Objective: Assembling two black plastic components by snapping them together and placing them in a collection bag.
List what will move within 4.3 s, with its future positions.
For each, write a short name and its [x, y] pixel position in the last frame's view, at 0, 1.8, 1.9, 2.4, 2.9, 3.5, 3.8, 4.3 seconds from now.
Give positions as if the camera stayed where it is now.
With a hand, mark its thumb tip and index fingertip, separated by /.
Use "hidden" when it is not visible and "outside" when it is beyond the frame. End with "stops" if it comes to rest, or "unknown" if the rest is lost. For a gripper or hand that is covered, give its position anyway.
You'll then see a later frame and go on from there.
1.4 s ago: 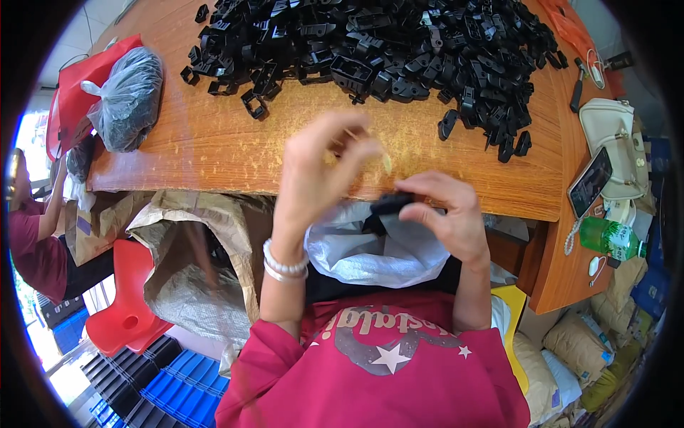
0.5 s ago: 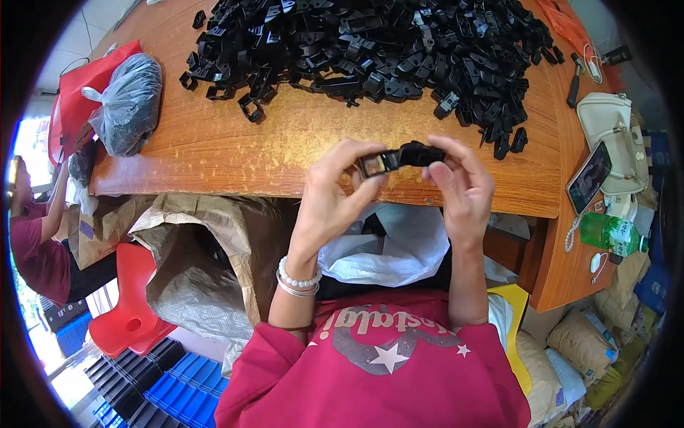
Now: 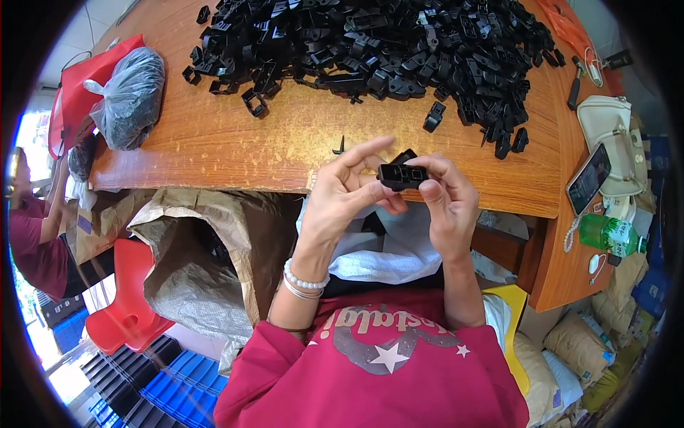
black plastic frame: [344, 83] [332, 92] [352, 116] [387, 168] [389, 173] hidden hidden hidden
black plastic insert: [434, 117] [434, 116] [430, 122] [402, 162] [402, 170] hidden hidden hidden
black plastic frame: hidden hidden hidden hidden hidden [350, 89] [326, 101] [375, 159]
black plastic insert: hidden hidden hidden hidden hidden [464, 112] [446, 113] [394, 146]
left hand: [386, 177]/[387, 143] [340, 99]/[329, 92] [357, 130]/[341, 109] [385, 185]/[379, 159] [389, 190]/[388, 158] [332, 100]/[326, 95] [328, 123]/[316, 123] [388, 166]/[373, 139]
right hand: [419, 181]/[410, 164] [457, 126]/[452, 115] [444, 128]/[443, 112] [410, 168]/[412, 152] [400, 181]/[405, 156] [456, 122]/[464, 112] [453, 130]/[449, 108] [403, 165]/[408, 133]

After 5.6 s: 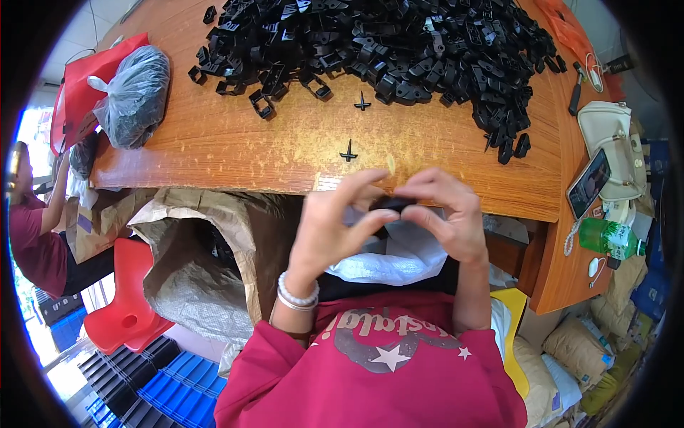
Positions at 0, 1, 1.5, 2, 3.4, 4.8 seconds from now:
pile of black plastic parts: [385, 48] [385, 48] [385, 48] [385, 48] [384, 28] [369, 21]
left hand: [380, 207]/[383, 175] [441, 161]/[462, 139] [465, 264]/[492, 247] [469, 282]/[484, 273] [317, 35]/[289, 29] unknown
right hand: [404, 212]/[399, 194] [469, 219]/[467, 210] [481, 214]/[467, 213] [503, 296]/[499, 295] [354, 126]/[375, 58] [346, 144]/[340, 103]

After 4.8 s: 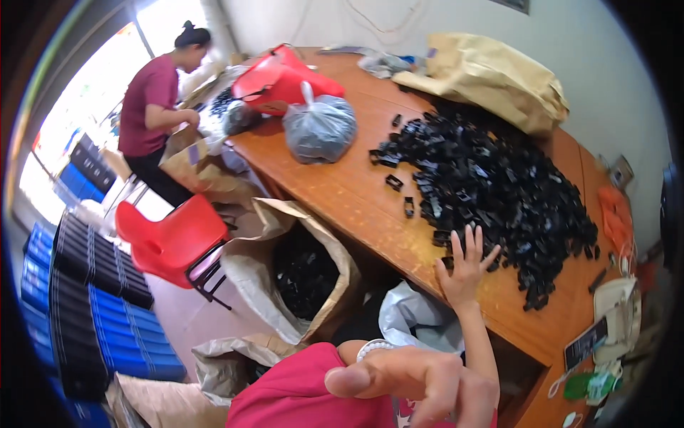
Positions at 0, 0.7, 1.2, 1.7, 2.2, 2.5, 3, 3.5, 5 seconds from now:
pile of black plastic parts: [489, 193] [482, 208] [489, 219] [492, 223] [488, 227] stops
black plastic frame: hidden hidden hidden hidden [458, 284] [452, 286] [448, 299] [456, 310] hidden
black plastic insert: hidden hidden hidden [517, 300] [504, 307] [500, 303] [511, 308] [470, 308] hidden
black plastic frame: hidden hidden hidden hidden hidden hidden [453, 272] [453, 272] [464, 304]
black plastic insert: hidden hidden hidden hidden hidden hidden [500, 298] [500, 298] [471, 308]
left hand: [338, 366]/outside [524, 309]/[530, 306] [498, 320]/[517, 312] [469, 304]/[479, 282] [453, 293]/[460, 276] [446, 292]/[454, 275] [449, 310]/[453, 293] [454, 323]/[460, 307] [454, 319]/[460, 306]
right hand: [442, 260]/[455, 232] [562, 201]/[563, 195] [527, 207]/[531, 200] [549, 291]/[555, 282] [502, 312]/[514, 308] [486, 310]/[502, 303] [502, 312]/[513, 304] [464, 321]/[473, 312] [466, 322]/[475, 311]

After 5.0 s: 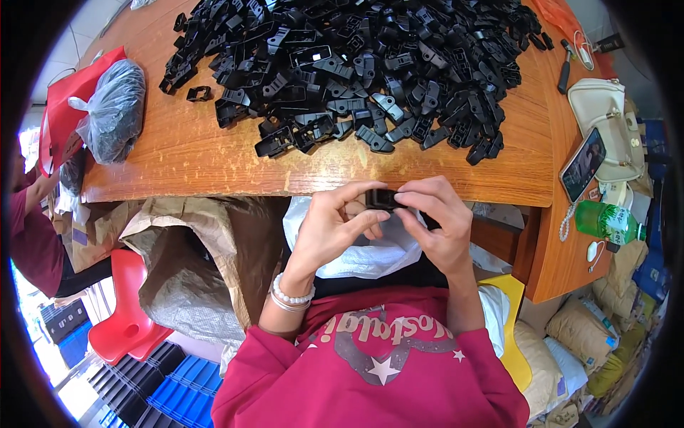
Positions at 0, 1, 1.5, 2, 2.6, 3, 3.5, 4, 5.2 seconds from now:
black plastic frame: [318, 128] [320, 120] [355, 192] [376, 192] [382, 215] hidden hidden hidden hidden
black plastic insert: [435, 137] [418, 143] [410, 145] [395, 194] [388, 212] hidden hidden hidden hidden
black plastic frame: [374, 139] [374, 139] [374, 139] [374, 139] [374, 139] [360, 175] [376, 197] [383, 194] hidden
black plastic insert: hidden hidden hidden [435, 143] [435, 143] [430, 161] [392, 195] [397, 191] hidden
black plastic insert: hidden hidden hidden hidden hidden [420, 129] [420, 129] [420, 129] [402, 188]
left hand: [383, 214]/[383, 186] [325, 137]/[321, 126] [377, 199]/[364, 168] [381, 211]/[379, 181] [391, 186]/[373, 152] [367, 180]/[359, 155] [393, 216]/[389, 187] [391, 207]/[383, 165] [387, 203]/[384, 171]
right hand: [403, 208]/[406, 193] [419, 150]/[408, 130] [409, 172]/[403, 151] [396, 208]/[399, 188] [406, 207]/[405, 185] [432, 175]/[443, 161] [397, 206]/[398, 196] [401, 203]/[402, 184] [404, 195]/[409, 168]

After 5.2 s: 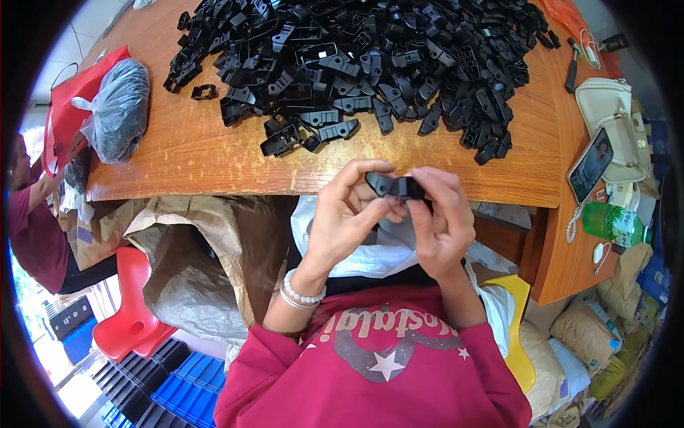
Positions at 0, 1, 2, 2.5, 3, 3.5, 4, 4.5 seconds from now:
black plastic frame: [382, 184] [378, 203] hidden hidden hidden hidden hidden hidden
black plastic insert: [409, 188] [394, 202] hidden hidden hidden hidden hidden hidden
black plastic frame: [280, 141] [280, 141] [284, 141] [374, 190] [377, 199] [373, 206] hidden hidden
black plastic insert: [430, 120] [430, 120] [428, 127] [386, 187] [388, 202] [387, 206] hidden hidden
black plastic frame: [339, 131] [339, 131] [339, 131] [339, 131] [339, 131] [339, 131] [339, 131] [359, 159]
left hand: [394, 203]/[391, 171] [393, 212]/[383, 185] [294, 157]/[288, 148] [381, 208]/[376, 179] [380, 212]/[384, 182] [384, 219]/[385, 187] [349, 162]/[342, 135] [358, 168]/[354, 135]
right hand: [411, 195]/[416, 168] [403, 217]/[397, 197] [440, 142]/[433, 119] [395, 198]/[395, 183] [396, 211]/[395, 199] [398, 216]/[397, 201] [414, 181]/[410, 166] [414, 156]/[410, 133]

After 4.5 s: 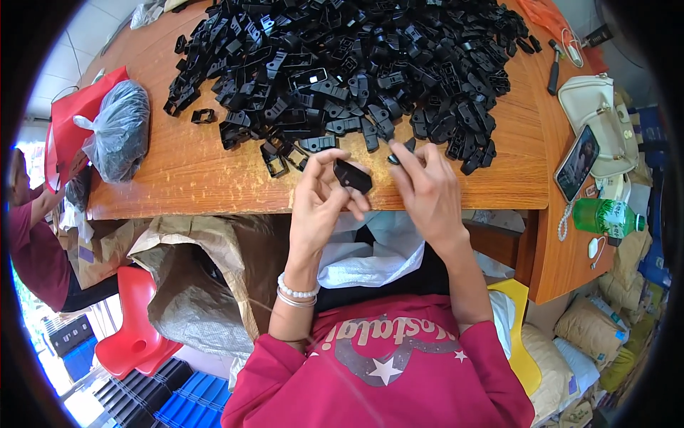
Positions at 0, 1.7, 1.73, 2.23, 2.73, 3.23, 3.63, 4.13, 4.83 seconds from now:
black plastic frame: [296, 157] [309, 167] [307, 170] [382, 211] [389, 213] hidden hidden hidden hidden
black plastic insert: hidden [479, 156] [475, 158] [452, 182] [405, 206] hidden hidden hidden hidden
black plastic frame: hidden hidden hidden [319, 141] [319, 141] [319, 140] [348, 175] [385, 206] hidden
black plastic insert: hidden hidden hidden hidden hidden hidden [450, 164] [403, 206] hidden
left hand: [352, 184]/[347, 154] [316, 169]/[304, 176] [316, 173]/[305, 179] [378, 225]/[377, 197] [391, 229]/[394, 196] [315, 153]/[306, 136] [362, 186]/[341, 174] [391, 221]/[385, 194] [338, 154]/[325, 136]
right hand: [404, 170]/[399, 149] [469, 163]/[484, 152] [465, 162]/[482, 148] [455, 196]/[464, 179] [403, 218]/[409, 190] [447, 181]/[445, 165] [457, 175]/[462, 160] [406, 215]/[413, 203] [403, 211]/[401, 196]

